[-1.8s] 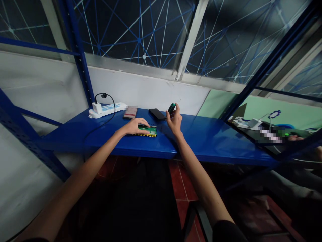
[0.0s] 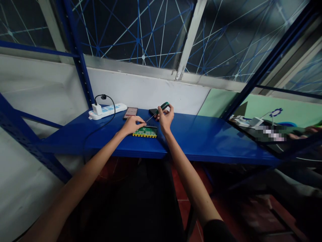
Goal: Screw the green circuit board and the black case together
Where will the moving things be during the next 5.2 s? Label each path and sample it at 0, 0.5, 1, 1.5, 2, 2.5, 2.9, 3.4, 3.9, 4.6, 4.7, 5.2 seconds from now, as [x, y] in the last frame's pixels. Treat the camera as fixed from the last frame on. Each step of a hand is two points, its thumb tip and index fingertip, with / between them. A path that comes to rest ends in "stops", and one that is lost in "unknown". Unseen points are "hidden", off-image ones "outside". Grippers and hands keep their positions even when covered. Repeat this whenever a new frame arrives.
green and black screwdriver: [160, 110] [160, 110] [160, 111] [159, 110] [158, 109] [140, 104] [140, 106] stops
left hand: [147, 124]/[147, 125] [147, 124]/[146, 125] [147, 125]/[146, 126] [146, 125]/[145, 126] [146, 122]/[146, 123] [138, 124]/[139, 123] stops
right hand: [159, 107]/[168, 103] [159, 107]/[168, 103] [159, 107]/[167, 102] [158, 107]/[167, 101] [156, 106]/[165, 99] [136, 104]/[142, 95] [137, 106]/[142, 98] [136, 107]/[142, 98] [140, 108]/[143, 95] [137, 111]/[144, 95] stops

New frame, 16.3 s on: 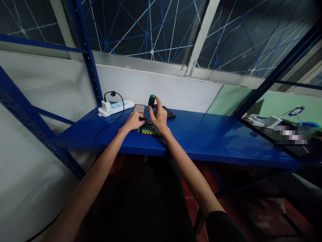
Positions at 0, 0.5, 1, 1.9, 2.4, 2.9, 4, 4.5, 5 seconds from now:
green and black screwdriver: [151, 105] [151, 105] [150, 105] [150, 105] [151, 106] [151, 106] [182, 123] stops
green circuit board on black base: [150, 130] [150, 130] [150, 130] [150, 130] [150, 130] [150, 130] [156, 127] [167, 113] [194, 109]
left hand: [148, 121]/[148, 121] [148, 121]/[148, 121] [148, 121]/[148, 121] [147, 122]/[149, 121] [148, 122]/[148, 121] [147, 122]/[149, 121] [159, 131]/[158, 124] [165, 103]/[169, 108] [176, 105]/[172, 108]
right hand: [151, 108]/[155, 95] [150, 108]/[155, 95] [150, 108]/[155, 94] [151, 108]/[156, 94] [148, 108]/[155, 95] [148, 108]/[155, 95] [180, 122]/[185, 120] [182, 107]/[178, 116] [194, 106]/[190, 112]

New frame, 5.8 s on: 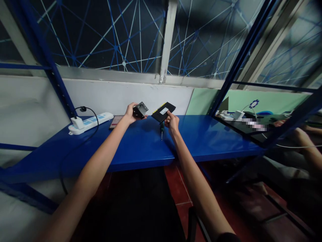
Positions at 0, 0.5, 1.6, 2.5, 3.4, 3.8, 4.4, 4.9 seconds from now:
green circuit board on black base: [164, 112] [142, 119] [144, 121] [144, 122] [143, 122] [143, 122] [143, 122] [139, 124]
black case cover: [140, 110] [134, 121] [136, 123] [140, 124] [139, 125] [140, 125] [140, 125] [138, 128]
left hand: [139, 104]/[143, 106] [134, 119]/[135, 120] [138, 122]/[140, 120] [140, 124]/[140, 119] [141, 124]/[142, 119] [142, 124]/[142, 119] [141, 124]/[141, 118] [138, 124]/[143, 120]
right hand: [168, 110]/[169, 118] [146, 115]/[150, 121] [148, 117]/[152, 123] [147, 117]/[152, 123] [146, 118]/[152, 124] [146, 118]/[152, 125] [145, 119]/[148, 122] [147, 115]/[148, 119]

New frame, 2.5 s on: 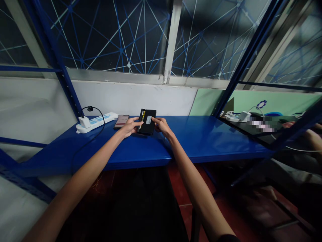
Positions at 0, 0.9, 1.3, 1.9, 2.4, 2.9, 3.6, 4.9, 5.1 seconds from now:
green and black screwdriver: [165, 130] [165, 130] [165, 130] [165, 130] [165, 130] [165, 130] [158, 117] [156, 119] [155, 119]
green circuit board on black base: [148, 122] [147, 122] [147, 122] [147, 121] [143, 124] [131, 126] [129, 136] stops
black case cover: [144, 124] [144, 124] [144, 124] [144, 125] [142, 127] [130, 129] [129, 139] stops
left hand: [144, 123]/[144, 119] [145, 124]/[146, 119] [146, 123]/[146, 119] [145, 123]/[145, 118] [142, 124]/[146, 120] [138, 130]/[138, 116] [135, 143]/[139, 134] [143, 129]/[143, 128] [144, 130]/[143, 129]
right hand: [151, 117]/[156, 123] [150, 117]/[156, 124] [150, 117]/[156, 125] [149, 119]/[151, 122] [151, 115]/[152, 119] [155, 114]/[157, 120] [161, 112]/[162, 115] [159, 113]/[160, 116] [158, 113]/[160, 117]

